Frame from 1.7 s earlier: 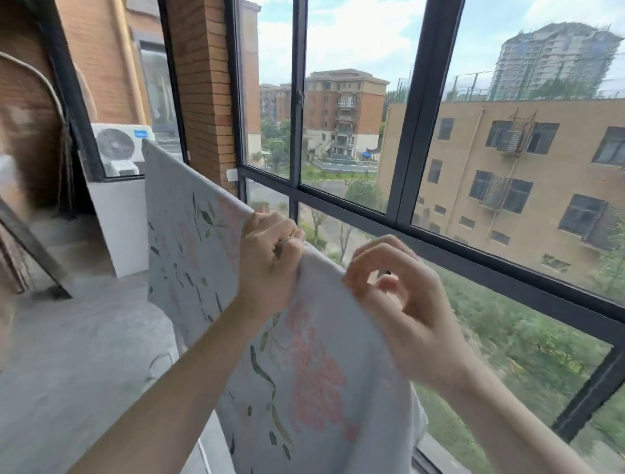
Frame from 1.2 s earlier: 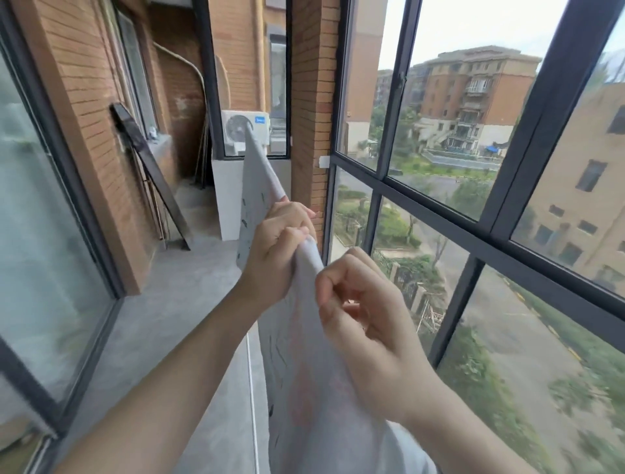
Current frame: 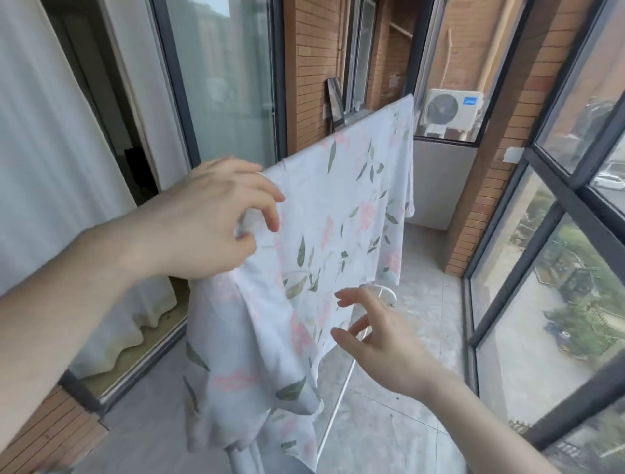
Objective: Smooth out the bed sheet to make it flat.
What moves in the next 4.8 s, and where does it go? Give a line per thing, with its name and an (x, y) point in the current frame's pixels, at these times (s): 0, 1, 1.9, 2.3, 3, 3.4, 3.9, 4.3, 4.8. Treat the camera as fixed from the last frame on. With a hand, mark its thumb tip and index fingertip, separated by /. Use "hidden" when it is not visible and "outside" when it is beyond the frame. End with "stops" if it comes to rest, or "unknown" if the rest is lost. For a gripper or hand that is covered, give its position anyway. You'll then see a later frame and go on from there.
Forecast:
pale blue floral bed sheet: (327, 244) (332, 229) (308, 257) (282, 259) (290, 259) (300, 254) (293, 254) (239, 233) (239, 233)
left hand: (251, 233)/(277, 235) (338, 389)/(320, 398) (218, 439)/(191, 443) (287, 396)/(278, 424) (273, 375)/(245, 423) (220, 457)/(241, 449) (231, 419)/(229, 447) (343, 378)/(334, 375) (363, 305)/(358, 299)
right hand: (338, 328)/(338, 298) (340, 336)/(332, 327) (323, 355)/(304, 342) (323, 352)/(300, 338) (346, 340)/(326, 329) (341, 340)/(322, 330) (340, 340)/(321, 328) (360, 332)/(347, 321) (391, 287)/(382, 277)

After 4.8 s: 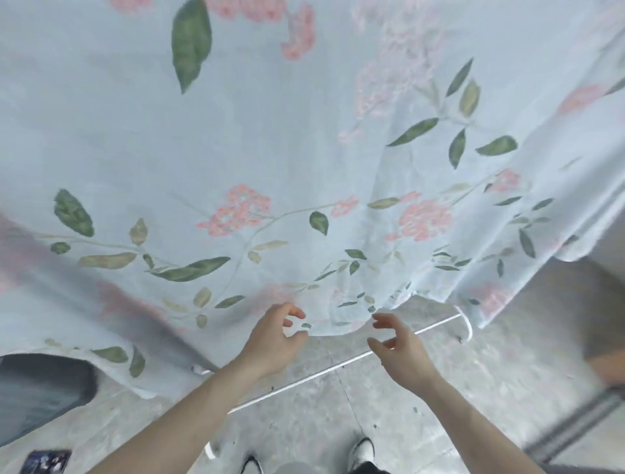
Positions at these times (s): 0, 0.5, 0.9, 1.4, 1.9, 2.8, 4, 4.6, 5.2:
pale blue floral bed sheet: (303, 166) (303, 166) (303, 166) (303, 166) (303, 166) (515, 188) (487, 143) (433, 187) (433, 187)
left hand: (303, 331)/(303, 319) (437, 287)/(439, 276) (489, 262)/(492, 251) (534, 236)/(535, 225) outside outside outside (552, 280)/(527, 268) (517, 310)/(496, 304)
right hand: (370, 340)/(372, 317) (488, 296)/(491, 278) (549, 281)/(556, 269) (622, 243)/(623, 241) outside outside outside (571, 246)/(567, 240) (536, 283)/(532, 280)

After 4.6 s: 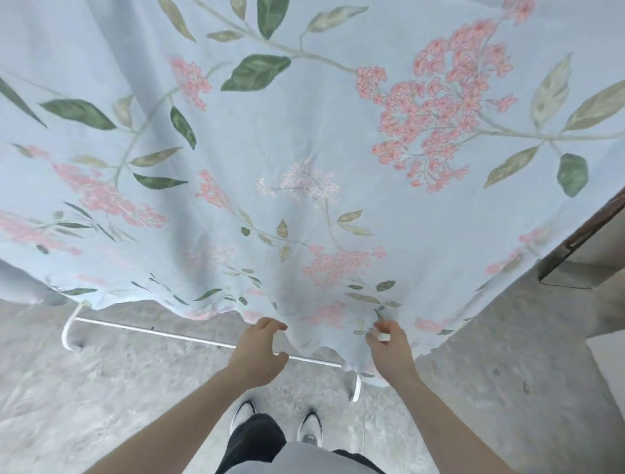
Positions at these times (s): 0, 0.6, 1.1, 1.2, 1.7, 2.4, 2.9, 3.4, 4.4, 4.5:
pale blue floral bed sheet: (293, 166) (293, 166) (293, 166) (293, 166) (293, 166) (304, 279) (299, 276) (291, 278) (147, 231) (147, 231)
left hand: (284, 353)/(285, 327) (236, 366)/(238, 349) (262, 352)/(259, 341) (272, 350)/(268, 340) (304, 345)/(296, 345) (300, 333)/(302, 334) (304, 323)/(306, 331) (298, 334)/(296, 345) (148, 353)/(147, 356) (134, 352)/(134, 355)
right hand: (369, 333)/(375, 325) (300, 354)/(304, 348) (322, 356)/(327, 352) (327, 353)/(332, 347) (332, 351)/(338, 353) (327, 330)/(322, 337) (327, 335)/(326, 338) (321, 340)/(320, 349) (199, 347)/(207, 344) (185, 342)/(193, 340)

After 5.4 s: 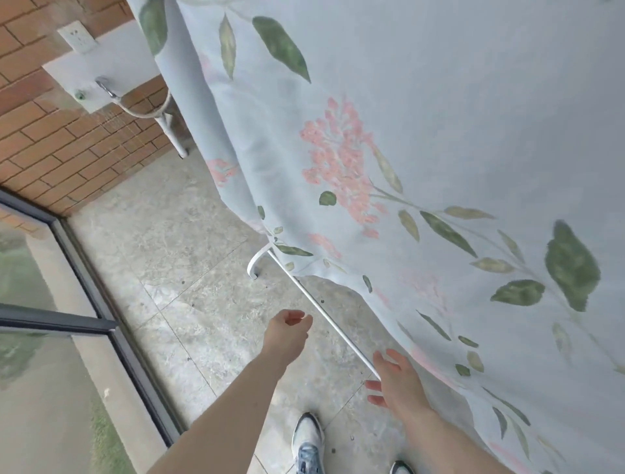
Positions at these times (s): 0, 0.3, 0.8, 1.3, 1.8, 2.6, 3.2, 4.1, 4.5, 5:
pale blue floral bed sheet: (430, 186) (430, 186) (393, 203) (398, 211) (391, 218) outside stops
left hand: (309, 316)/(303, 315) (282, 284)/(276, 285) (306, 268)/(299, 273) (316, 273)/(317, 277) (306, 283)/(307, 289) (306, 293)/(306, 295) (247, 256)/(245, 251) outside outside unknown
right hand: (375, 352)/(385, 347) (347, 321)/(358, 324) (357, 307)/(356, 318) (363, 298)/(365, 305) (362, 304)/(361, 309) (355, 323)/(352, 328) (313, 301)/(321, 290) outside outside unknown

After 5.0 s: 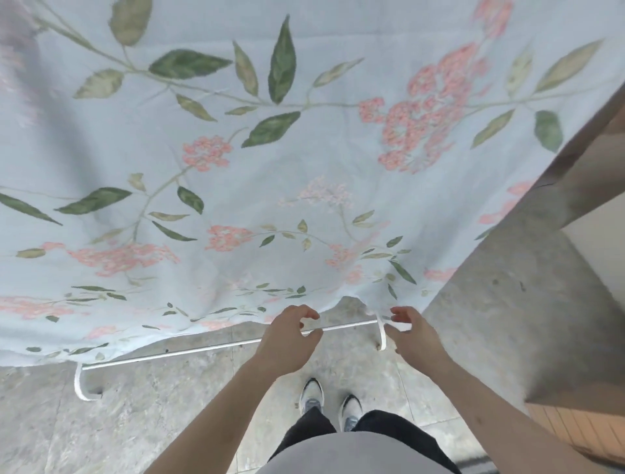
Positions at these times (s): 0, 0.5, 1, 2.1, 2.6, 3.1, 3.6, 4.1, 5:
pale blue floral bed sheet: (254, 166) (254, 166) (254, 166) (254, 166) (254, 166) outside (601, 33) outside outside
left hand: (320, 326)/(319, 316) (373, 295)/(371, 282) (454, 276)/(440, 264) (505, 227)/(490, 222) (594, 221)/(582, 215) outside/(615, 165) outside/(624, 102) outside outside
right hand: (386, 324)/(390, 310) (432, 296)/(431, 281) (502, 254)/(496, 244) (559, 213)/(547, 218) (611, 137)/(619, 132) outside (582, 64)/(593, 65) (602, 37)/(604, 30) (616, 56)/outside

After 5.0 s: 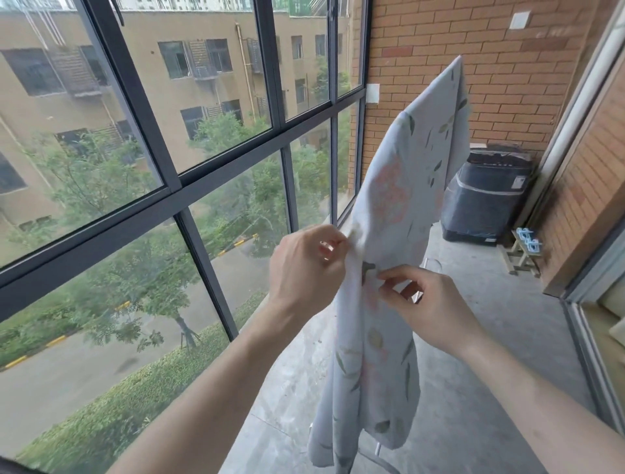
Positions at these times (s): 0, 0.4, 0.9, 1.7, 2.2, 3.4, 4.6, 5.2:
pale blue floral bed sheet: (395, 235) (413, 218) (436, 203) (450, 196) (444, 235) (466, 179) (468, 222) (437, 193)
left hand: (343, 238)/(345, 244) (386, 238)/(368, 246) (361, 265)/(365, 269) (346, 248)/(345, 247) (321, 242)/(330, 239) (381, 225)/(381, 239) (420, 144)/(403, 111) (430, 110)/(419, 104)
right hand: (382, 288)/(379, 283) (403, 268)/(410, 253) (409, 261)/(412, 249) (422, 206)/(420, 179) (395, 155)/(384, 135) (398, 157)/(385, 140) (448, 170)/(437, 127) (473, 131)/(461, 102)

